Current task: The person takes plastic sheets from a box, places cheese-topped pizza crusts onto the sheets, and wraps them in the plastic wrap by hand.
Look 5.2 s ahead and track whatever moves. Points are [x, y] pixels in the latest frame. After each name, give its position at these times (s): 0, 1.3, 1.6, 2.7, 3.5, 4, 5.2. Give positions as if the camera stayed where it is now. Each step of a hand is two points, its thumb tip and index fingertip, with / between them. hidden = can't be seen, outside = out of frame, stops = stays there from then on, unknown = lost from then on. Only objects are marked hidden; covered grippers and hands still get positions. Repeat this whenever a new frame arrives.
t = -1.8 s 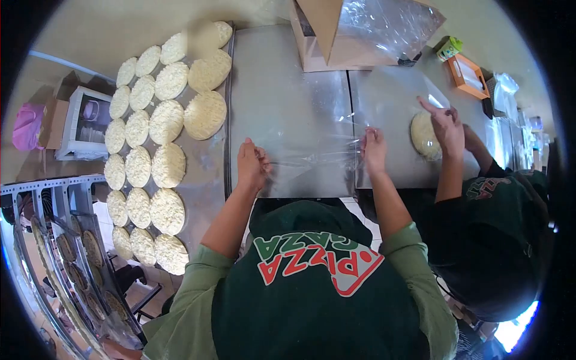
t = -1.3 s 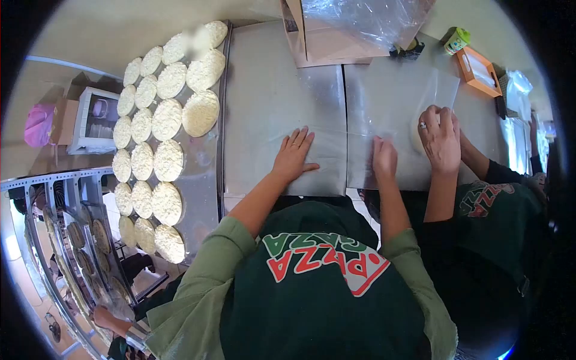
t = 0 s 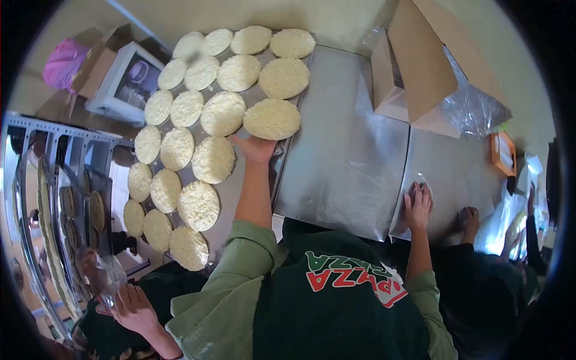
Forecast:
cheese-topped pizza crust: [272, 119] [384, 197] [384, 197] [388, 197] [413, 198] [453, 205] [451, 207]
clear plastic sheet: [360, 200] [370, 196] [377, 202] [389, 197] [415, 199] [453, 206] [451, 208]
clear plastic sheet: hidden hidden hidden hidden hidden [456, 116] [420, 166]
left hand: [226, 136]/[257, 112] [335, 166]/[329, 163] [343, 171]/[340, 170] [384, 192]/[394, 173] [409, 191]/[398, 169] [457, 128]/[452, 115] [348, 161]/[338, 152]
right hand: [408, 197]/[418, 183] [327, 228]/[333, 220] [395, 224]/[397, 222] [371, 220]/[378, 203] [422, 199]/[428, 197] [448, 200]/[459, 197] [445, 179]/[433, 173]

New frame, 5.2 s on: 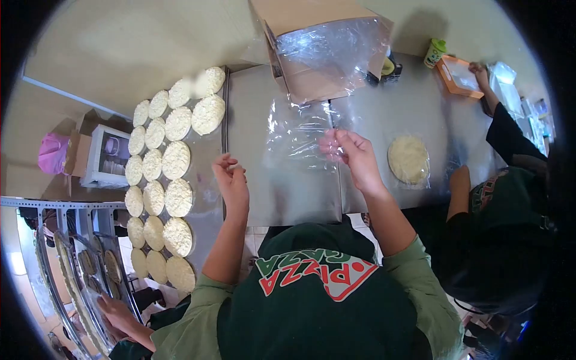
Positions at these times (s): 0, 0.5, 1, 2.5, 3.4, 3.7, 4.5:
cheese-topped pizza crust: [178, 197] [178, 197] [178, 197] [178, 197] [178, 197] [174, 195] [305, 185]
clear plastic sheet: [301, 135] [306, 160] [297, 178] [310, 176] [307, 196] [307, 194] [331, 185]
left hand: [239, 161]/[230, 158] [275, 157]/[277, 170] [240, 163]/[245, 172] [280, 170]/[276, 168] [178, 218]/[187, 215] [166, 220]/[176, 203] [266, 169]/[300, 165]
right hand: [339, 133]/[326, 134] [334, 162]/[331, 154] [347, 155]/[345, 160] [344, 191]/[337, 154] [355, 195]/[344, 167] [354, 192]/[346, 168] [368, 178]/[367, 165]

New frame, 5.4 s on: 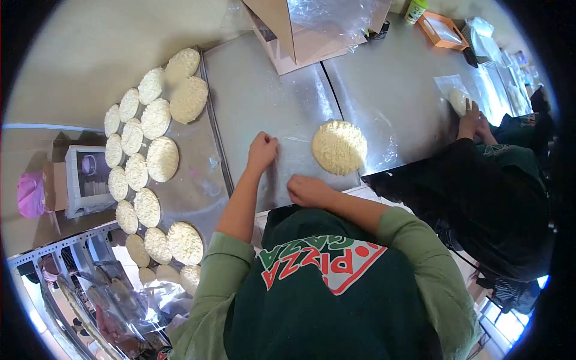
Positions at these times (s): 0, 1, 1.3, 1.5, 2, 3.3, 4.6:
cheese-topped pizza crust: [339, 147] [339, 147] [339, 147] [339, 147] [339, 150] [409, 121] [409, 121]
cheese-topped pizza crust: [184, 243] [184, 243] [184, 243] [184, 243] [184, 243] [184, 243] [174, 231]
clear plastic sheet: [324, 153] [354, 149] [358, 147] [354, 152] [339, 150] [409, 122] [409, 122]
clear plastic sheet: hidden hidden hidden hidden hidden [307, 153] [324, 158]
left hand: [278, 139]/[271, 141] [383, 150]/[392, 120] [388, 156]/[396, 112] [396, 124]/[390, 86] [334, 150]/[335, 128] [341, 147]/[315, 122] [177, 268]/[171, 239]
right hand: [291, 196]/[293, 190] [401, 149]/[404, 137] [404, 151]/[409, 143] [405, 145]/[406, 137] [331, 184]/[330, 175] [384, 129]/[385, 108] [361, 144]/[367, 122]

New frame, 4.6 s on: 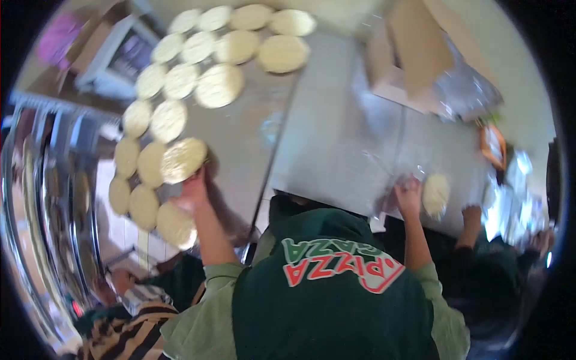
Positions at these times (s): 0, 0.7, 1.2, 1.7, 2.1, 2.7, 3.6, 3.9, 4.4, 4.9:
cheese-topped pizza crust: [184, 160] [370, 167] [386, 168] [386, 168] [382, 165] [391, 168] [405, 179] [433, 197] [443, 193] [450, 195]
clear plastic sheet: [364, 180] [394, 184] [395, 173] [386, 169] [381, 166] [404, 170] [410, 179] [436, 196] [445, 193] [452, 195]
left hand: [166, 200]/[177, 166] [349, 142]/[373, 151] [380, 154]/[365, 143] [350, 162]/[342, 153] [351, 160]/[343, 148] [393, 173]/[389, 154] [402, 163]/[396, 167] [435, 191]/[430, 187] [473, 117]/[468, 94] [388, 100]/[390, 96]
right hand: [397, 187]/[411, 174] [414, 192]/[426, 182] [430, 192]/[447, 186] [431, 182]/[433, 179] [380, 178]/[389, 163] [417, 174]/[419, 164] [424, 181]/[425, 182] [446, 204]/[446, 204] [449, 200]/[459, 193] [423, 79]/[431, 55]

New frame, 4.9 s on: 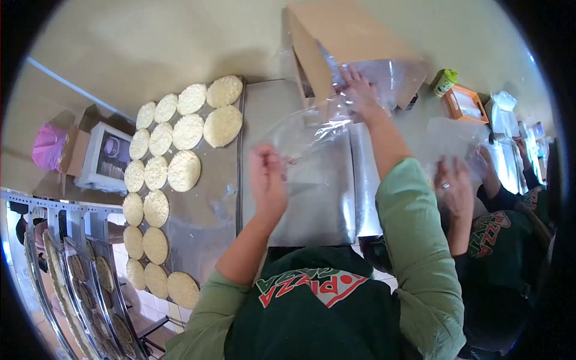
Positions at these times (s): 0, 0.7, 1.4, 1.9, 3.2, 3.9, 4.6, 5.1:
cheese-topped pizza crust: [184, 289] [184, 289] [184, 289] [184, 289] [184, 289] [181, 287] [302, 208] [326, 197]
clear plastic sheet: [417, 196] [413, 207] [413, 207] [413, 207] hidden hidden hidden hidden
clear plastic sheet: [306, 133] [301, 166] [286, 204] [314, 213] hidden hidden [338, 204] [329, 200]
left hand: [274, 153]/[276, 148] [264, 174]/[247, 168] [249, 186]/[260, 205] [262, 198]/[253, 191] [194, 317]/[200, 312] [178, 322]/[173, 298] [257, 199]/[296, 192] [286, 183]/[289, 182]
right hand: [344, 92]/[341, 63] [346, 181]/[334, 174] [312, 192]/[313, 196] [370, 183]/[369, 183] [344, 191]/[341, 175] [354, 200]/[353, 186] [364, 197]/[367, 184] [358, 196]/[361, 189]

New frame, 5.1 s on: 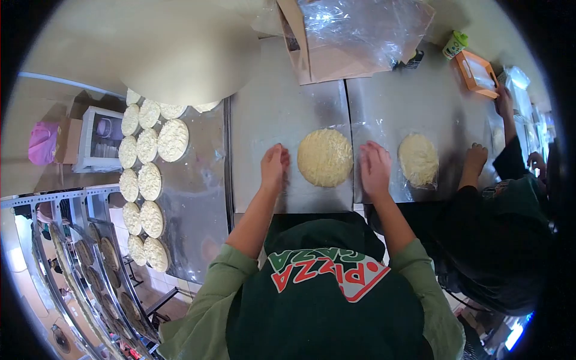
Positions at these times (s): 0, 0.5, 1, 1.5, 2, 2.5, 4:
clear plastic sheet: [325, 162] [296, 168] [330, 166] [342, 155] [330, 160] [322, 156] hidden
left hand: [277, 143]/[282, 143] [261, 144]/[258, 143] [324, 168]/[320, 144] [370, 165]/[382, 128] [317, 166]/[322, 141] [329, 159]/[330, 135] [365, 47]/[353, 59]
right hand: [358, 157]/[361, 149] [268, 199]/[272, 196] [352, 184]/[353, 185] [388, 167]/[390, 167] [351, 173]/[353, 159] [321, 190]/[321, 183] [370, 95]/[380, 82]

